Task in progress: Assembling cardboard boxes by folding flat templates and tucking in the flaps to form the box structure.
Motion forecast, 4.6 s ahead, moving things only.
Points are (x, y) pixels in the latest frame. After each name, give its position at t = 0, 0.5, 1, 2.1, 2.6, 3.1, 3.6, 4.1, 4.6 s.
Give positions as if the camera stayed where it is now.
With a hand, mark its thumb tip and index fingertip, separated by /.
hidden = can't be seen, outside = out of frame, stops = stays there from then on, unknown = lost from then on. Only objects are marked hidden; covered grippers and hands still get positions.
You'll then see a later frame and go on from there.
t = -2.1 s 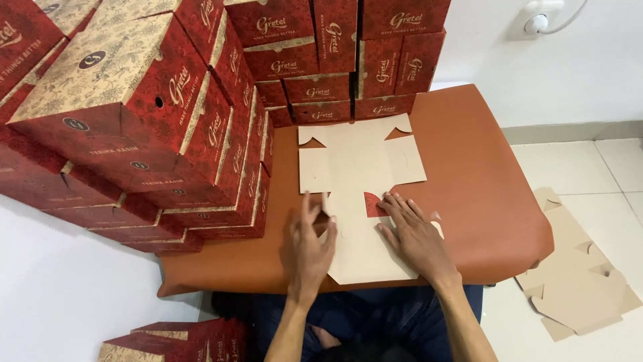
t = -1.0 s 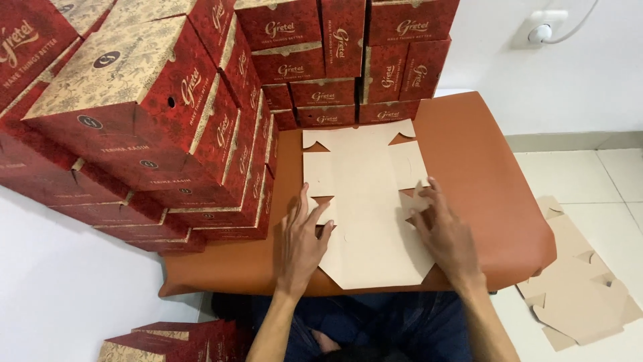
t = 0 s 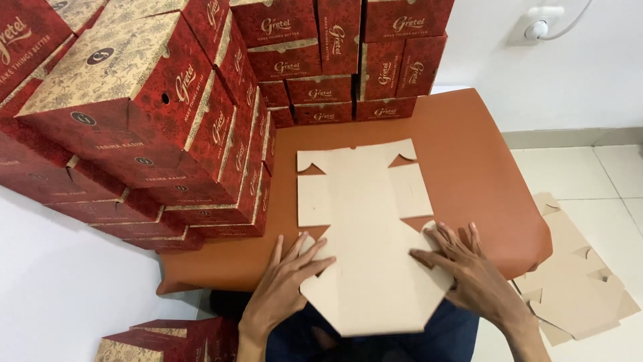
red and gold cardboard box template: (368, 231) (376, 215) (363, 211) (362, 208) (360, 208) (364, 204) (364, 199) (365, 200) (364, 212)
left hand: (307, 292)/(334, 260) (325, 234)/(318, 228) (329, 219)/(305, 193) (347, 234)/(330, 200) (351, 233)/(328, 197) (346, 231)/(324, 171) (333, 206)/(322, 163) (319, 212)/(336, 210) (338, 230)/(342, 224)
right hand: (437, 297)/(415, 256) (424, 216)/(437, 204) (393, 211)/(394, 196) (386, 223)/(377, 205) (375, 237)/(376, 203) (392, 220)/(400, 165) (395, 198)/(406, 175) (407, 219)/(392, 207) (383, 235)/(378, 223)

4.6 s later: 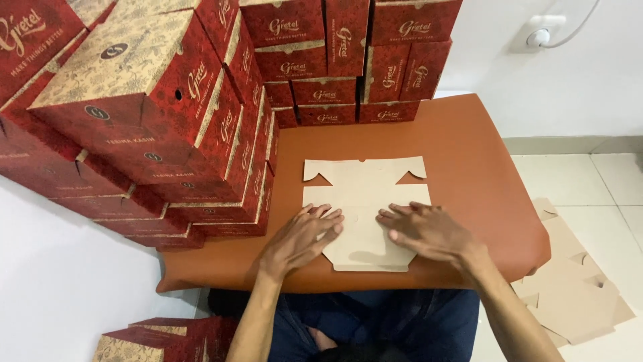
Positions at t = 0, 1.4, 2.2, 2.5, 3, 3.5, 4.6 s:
red and gold cardboard box template: (367, 209) (368, 213) (364, 199) (364, 196) (372, 196) (362, 196) (361, 195)
left hand: (341, 226)/(344, 220) (377, 260)/(365, 219) (371, 204)/(353, 180) (359, 176)/(356, 164) (368, 225)/(355, 196) (366, 243)/(350, 214) (321, 252)/(295, 233)
right hand: (386, 232)/(379, 220) (356, 188)/(332, 180) (419, 239)/(398, 225) (404, 251)/(394, 232) (432, 243)/(447, 225) (381, 255)/(383, 229) (377, 250)/(377, 239)

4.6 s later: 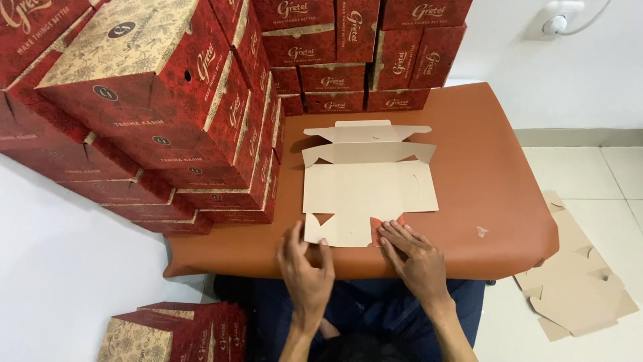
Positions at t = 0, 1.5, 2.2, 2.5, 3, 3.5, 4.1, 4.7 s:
left hand: (327, 244)/(301, 224) (335, 242)/(331, 219) (359, 266)/(361, 238) (355, 226)/(354, 215) (364, 221)/(363, 189) (364, 226)/(363, 194) (365, 228)/(364, 199) (367, 229)/(364, 201)
right hand: (384, 243)/(385, 231) (422, 238)/(415, 215) (385, 268)/(383, 236) (389, 225)/(393, 210) (376, 210)/(376, 181) (371, 216)/(374, 184) (369, 217)/(376, 187) (370, 219)/(376, 197)

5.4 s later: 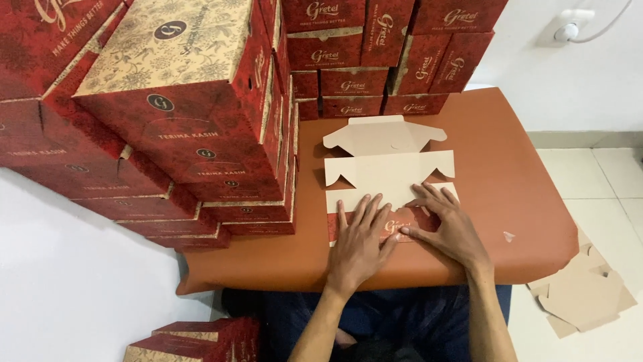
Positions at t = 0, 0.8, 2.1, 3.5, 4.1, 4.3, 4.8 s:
red and gold cardboard box template: (390, 181) (388, 182) (400, 194) stops
left hand: (398, 237)/(389, 207) (401, 238)/(394, 202) (425, 266)/(404, 227) (406, 258)/(390, 227) (345, 193)/(347, 182) (340, 182)/(343, 174) (380, 215)/(368, 194)
right hand: (404, 232)/(409, 207) (405, 230)/(412, 208) (444, 209)/(464, 182) (407, 229)/(410, 197) (407, 217)/(404, 197) stops

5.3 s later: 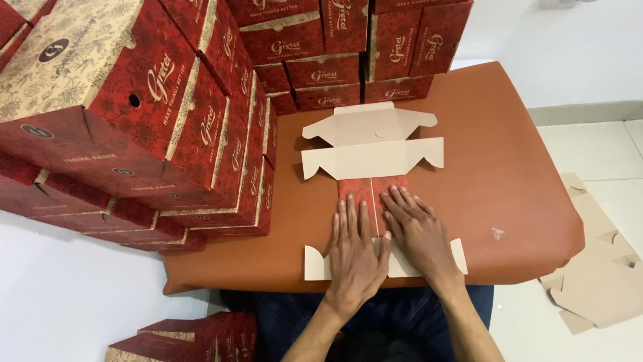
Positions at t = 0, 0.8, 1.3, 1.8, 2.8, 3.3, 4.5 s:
red and gold cardboard box template: (373, 187) (379, 200) (396, 213) (406, 195) (396, 179) (401, 174) (411, 175)
left hand: (388, 236)/(362, 202) (341, 240)/(338, 210) (330, 198)/(340, 184) (342, 158)/(354, 149) (293, 260)/(323, 222) (338, 210)/(341, 202) (358, 205)/(364, 198)
right hand: (386, 215)/(387, 193) (441, 147)/(448, 122) (505, 208)/(489, 209) (497, 227)/(486, 229) (410, 215)/(413, 180) (385, 199)/(378, 195) (385, 202)/(378, 198)

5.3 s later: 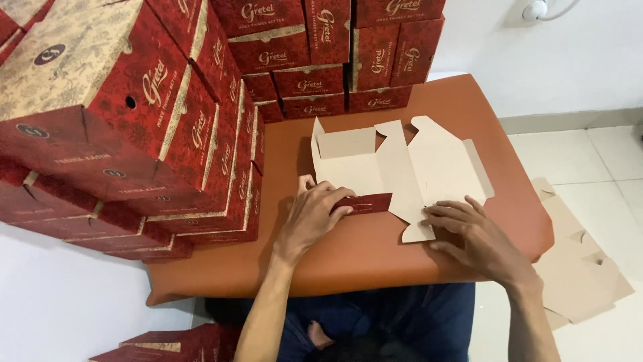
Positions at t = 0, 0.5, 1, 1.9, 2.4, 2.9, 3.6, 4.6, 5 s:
red and gold cardboard box template: (392, 179) (374, 168) (366, 166) (367, 165) (364, 175) (364, 199) (353, 196) (351, 163) (348, 162)
left hand: (349, 210)/(352, 197) (346, 210)/(348, 191) (342, 207)/(347, 187) (343, 209)/(345, 199) (365, 244)/(359, 214) (353, 244)/(369, 227) (351, 224)/(355, 224) (355, 194)/(365, 165) (352, 193)/(363, 164)
right hand: (433, 253)/(424, 222) (380, 193)/(386, 189) (368, 202)/(370, 196) (369, 202)/(372, 196) (388, 206)/(388, 201) (412, 187)/(405, 176) (392, 148)/(375, 141) (391, 187)/(396, 181) (381, 189)/(383, 180)

